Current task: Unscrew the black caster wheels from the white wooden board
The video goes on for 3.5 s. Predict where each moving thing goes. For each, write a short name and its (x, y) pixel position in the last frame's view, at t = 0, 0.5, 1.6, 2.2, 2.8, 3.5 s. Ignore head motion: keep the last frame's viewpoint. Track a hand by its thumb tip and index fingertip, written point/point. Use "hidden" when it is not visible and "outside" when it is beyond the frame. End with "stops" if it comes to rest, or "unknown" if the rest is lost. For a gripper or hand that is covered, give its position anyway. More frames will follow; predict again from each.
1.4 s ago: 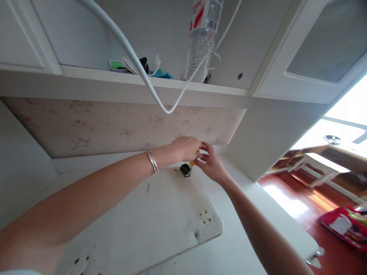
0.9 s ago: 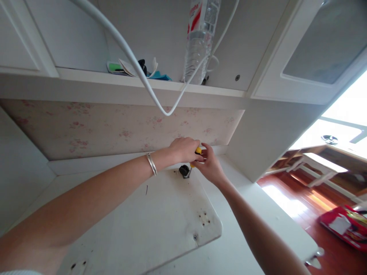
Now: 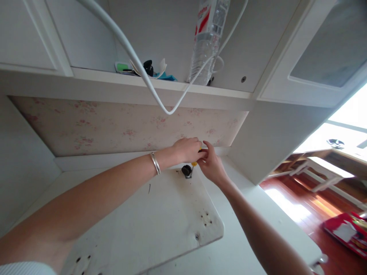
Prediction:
yellow and black screwdriver: (196, 162) (198, 163) (197, 163) (196, 164) (198, 164) (215, 178)
left hand: (205, 153)/(200, 152) (204, 155)/(204, 154) (205, 154)/(204, 150) (202, 155)/(201, 152) (204, 154)/(204, 151) (166, 186)/(166, 190)
right hand: (198, 158)/(203, 141) (199, 159)/(206, 139) (199, 159)/(201, 142) (198, 158)/(202, 141) (201, 160)/(203, 140) (225, 175)/(230, 168)

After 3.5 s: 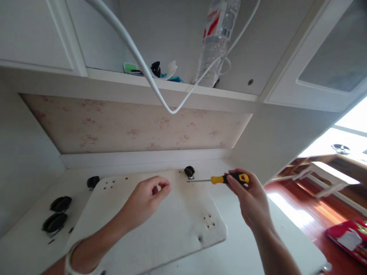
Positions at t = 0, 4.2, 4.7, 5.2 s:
yellow and black screwdriver: (219, 180) (211, 165) (207, 164) (201, 157)
right hand: (230, 177)/(235, 170) (215, 159)/(219, 154) (210, 156)/(213, 152) (203, 143)/(207, 144)

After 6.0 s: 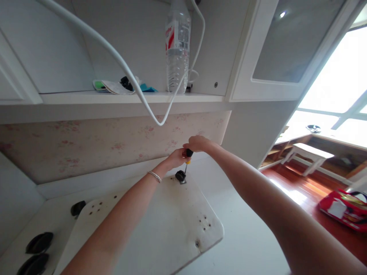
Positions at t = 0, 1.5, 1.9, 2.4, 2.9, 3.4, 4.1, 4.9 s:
right hand: (184, 148)/(190, 148) (184, 149)/(190, 151) (187, 148)/(192, 148) (190, 151)/(195, 151) (192, 154)/(192, 152) (192, 152)/(195, 153) (192, 154)/(194, 153) (190, 151)/(193, 147)

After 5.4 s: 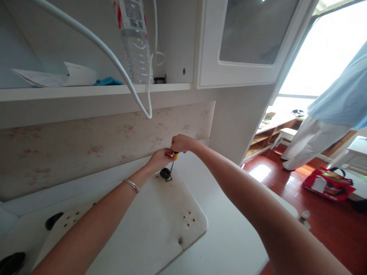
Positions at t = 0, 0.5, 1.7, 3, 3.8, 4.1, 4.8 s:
yellow and black screwdriver: (175, 157) (181, 160) (217, 185) (191, 185) (179, 192) (174, 196) (176, 192)
left hand: (176, 155)/(175, 155) (160, 176)/(163, 174) (179, 174)/(180, 169) (21, 261)/(31, 257) (58, 267)/(73, 255) (141, 206)/(142, 209) (160, 183)/(158, 181)
right hand: (169, 150)/(174, 150) (184, 154)/(182, 154) (232, 186)/(232, 186) (200, 186)/(201, 183) (187, 192)/(190, 190) (182, 196)/(185, 194) (184, 191)/(186, 190)

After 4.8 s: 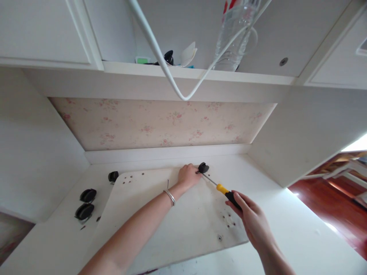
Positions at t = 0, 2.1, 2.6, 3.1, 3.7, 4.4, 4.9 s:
yellow and black screwdriver: (222, 189) hidden hidden (214, 213) (198, 208) (180, 208) (171, 213)
black caster wheel: (203, 168) (57, 247) (36, 257) (36, 257) (36, 257) hidden hidden
white wooden board: (170, 215) (170, 215) (171, 213) (186, 186) (176, 183) (163, 185) (161, 185)
left hand: (201, 175)/(198, 172) (53, 261)/(59, 260) (85, 244)/(96, 231) (122, 184)/(128, 181) (122, 178)/(124, 175) (105, 186)/(106, 183) (101, 183)/(101, 181)

